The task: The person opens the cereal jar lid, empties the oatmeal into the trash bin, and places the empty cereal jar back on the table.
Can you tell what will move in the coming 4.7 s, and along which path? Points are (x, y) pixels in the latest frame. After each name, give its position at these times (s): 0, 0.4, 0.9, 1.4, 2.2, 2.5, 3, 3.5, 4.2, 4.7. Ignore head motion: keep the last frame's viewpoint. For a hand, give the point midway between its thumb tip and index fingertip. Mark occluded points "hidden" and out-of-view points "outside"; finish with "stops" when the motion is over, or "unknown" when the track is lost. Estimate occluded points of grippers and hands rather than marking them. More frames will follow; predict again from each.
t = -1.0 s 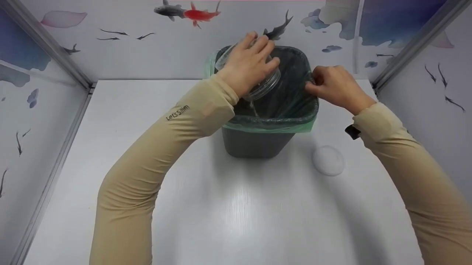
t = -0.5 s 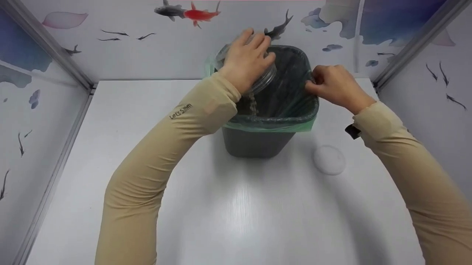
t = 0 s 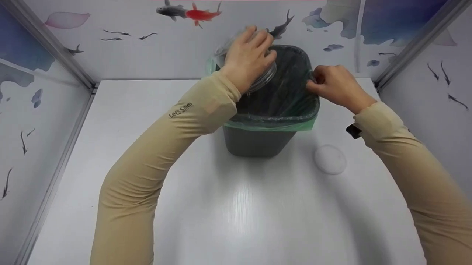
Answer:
clear plastic cereal jar: (246, 61) (247, 59) (241, 60) (247, 58) (233, 60) (243, 50) (246, 54) (229, 61) (190, 68) (181, 106)
left hand: (263, 66) (263, 67) (258, 71) (263, 61) (252, 64) (255, 62) (253, 66) (237, 58) (192, 74) (183, 112)

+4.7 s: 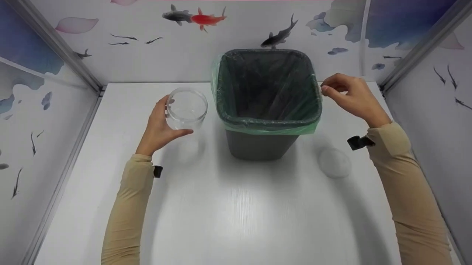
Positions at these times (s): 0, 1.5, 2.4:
clear plastic cereal jar: (186, 110) (230, 174) (261, 187)
left hand: (187, 115) (229, 175) (259, 187)
right hand: (325, 90) (326, 128) (323, 133)

